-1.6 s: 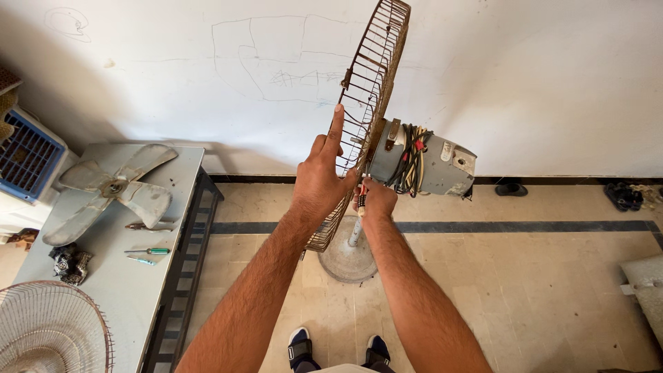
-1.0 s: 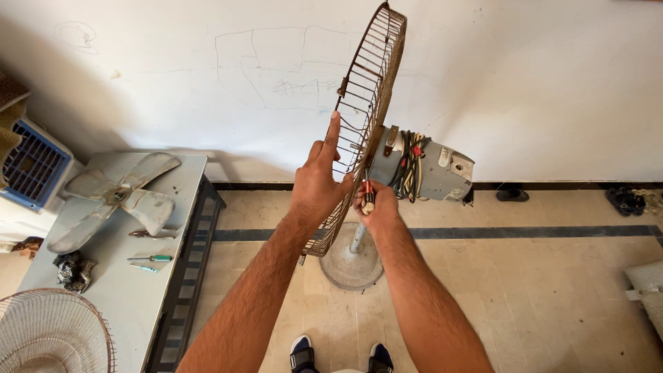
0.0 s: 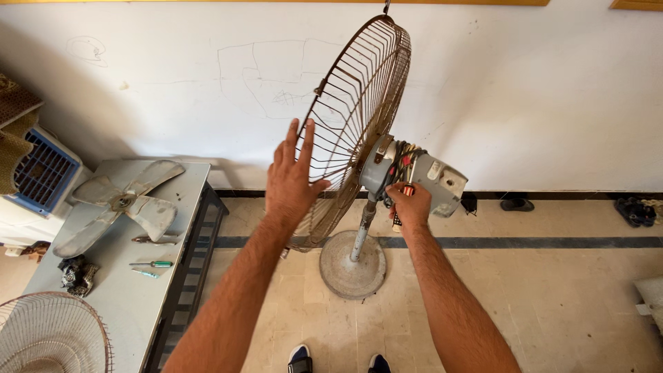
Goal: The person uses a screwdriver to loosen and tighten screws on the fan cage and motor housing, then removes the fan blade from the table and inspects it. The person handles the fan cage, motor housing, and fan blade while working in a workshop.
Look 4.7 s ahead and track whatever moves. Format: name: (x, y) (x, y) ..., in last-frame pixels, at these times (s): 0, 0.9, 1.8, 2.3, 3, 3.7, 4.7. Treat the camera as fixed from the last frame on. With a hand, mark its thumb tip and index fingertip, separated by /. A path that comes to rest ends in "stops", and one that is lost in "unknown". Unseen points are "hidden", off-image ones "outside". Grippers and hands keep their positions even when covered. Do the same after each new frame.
pedestal fan with rusty wire cage and gray motor: (375, 168) (374, 161) (392, 166) (393, 166) (357, 181) stops
screwdriver with red, white and black handle: (406, 193) (450, 186) (436, 235) (430, 249) (313, 228) (178, 213) (189, 209)
left hand: (329, 186)/(309, 120) (310, 166)/(290, 108) (367, 234)/(384, 186) (340, 242)/(365, 210) (284, 259)/(276, 222) (93, 264)/(81, 239) (130, 225)/(127, 219)
right hand: (386, 188)/(392, 190) (424, 193)/(444, 190) (412, 227)/(415, 230) (404, 251)/(418, 242) (294, 238)/(298, 213) (156, 217)/(166, 219) (180, 216)/(184, 213)

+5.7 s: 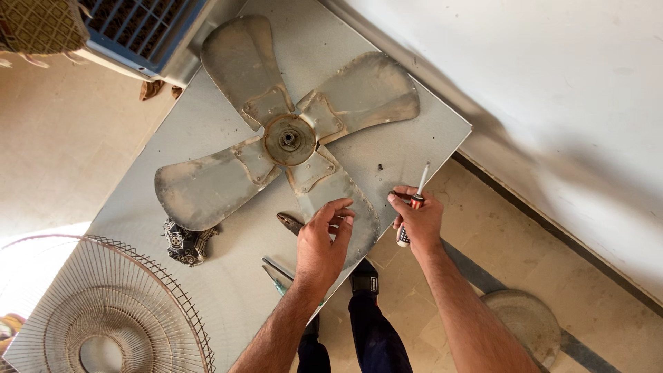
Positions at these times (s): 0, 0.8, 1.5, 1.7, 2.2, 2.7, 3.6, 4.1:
pedestal fan with rusty wire cage and gray motor: (539, 342) (539, 342) (539, 342) (539, 342) (539, 342) outside outside outside
screwdriver with red, white and black handle: (416, 201) outside outside outside outside outside outside outside
small dark screw: (392, 193) outside outside outside outside outside outside outside
left hand: (348, 220)/(349, 202) outside/(464, 363) outside outside outside outside outside outside
right hand: (391, 196)/(396, 191) outside outside outside outside outside outside outside

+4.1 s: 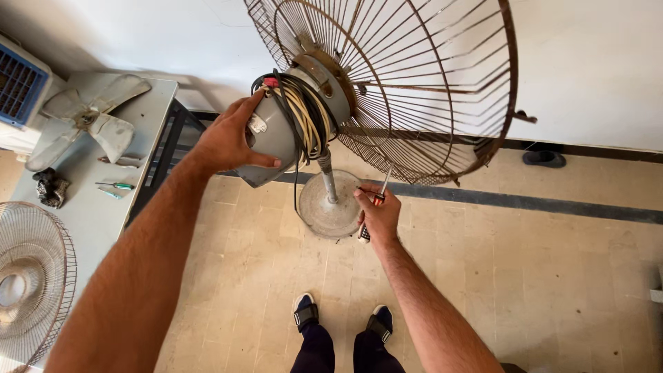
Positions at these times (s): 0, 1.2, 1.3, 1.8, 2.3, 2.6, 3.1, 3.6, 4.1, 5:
screwdriver with red, white and black handle: (378, 200) (387, 221) (389, 218) (392, 213) (378, 213) (404, 248) (421, 247) (440, 241) (346, 201) (308, 185)
small dark screw: (357, 189) (370, 211) (373, 210) (376, 208) hidden hidden hidden hidden hidden hidden
left hand: (280, 171)/(261, 87) (262, 146)/(240, 91) (260, 147)/(233, 95) (234, 142)/(201, 113) (320, 177)/(306, 162) (344, 192)/(343, 179) (320, 185)/(317, 163) (324, 217)/(323, 201) (340, 192)/(343, 189) (306, 167)/(309, 171)
right hand: (357, 193)/(362, 189) (370, 216)/(373, 209) (373, 214)/(376, 202) (377, 210)/(379, 202) (366, 211)/(371, 199) (391, 236)/(417, 220) (404, 237)/(412, 228) (428, 226)/(441, 220) (335, 200)/(340, 199) (334, 199)/(331, 200)

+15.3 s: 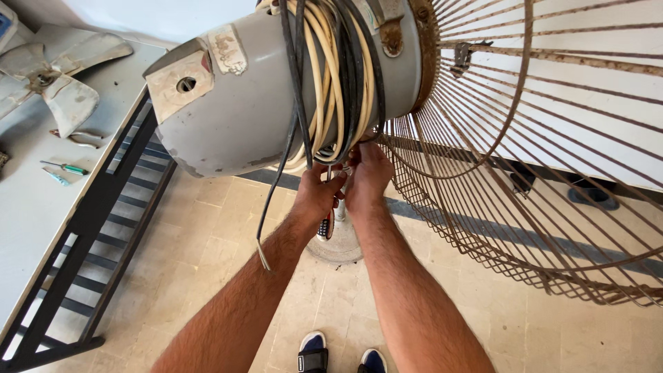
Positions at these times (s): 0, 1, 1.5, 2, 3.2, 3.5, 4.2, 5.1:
pedestal fan with rusty wire cage and gray motor: (400, 60) (400, 60) (400, 60) (400, 60) (369, 77) (323, 32) (336, 91) (336, 91)
screwdriver with red, white and black handle: (326, 210) (329, 211) (329, 210) (336, 247) (200, 293) outside outside (177, 112)
left hand: (346, 174)/(342, 168) (349, 177)/(345, 168) (348, 176)/(344, 166) (357, 230)/(358, 200) (319, 300)/(328, 171) (87, 293)/(40, 135) outside (203, 74)/(194, 41)
right hand: (364, 137)/(360, 137) (365, 139)/(364, 135) (362, 141)/(363, 137) (383, 168)/(379, 154) (565, 318)/(599, 242) (180, 258)/(199, 158) (374, 178)/(407, 130) (330, 156)/(312, 156)

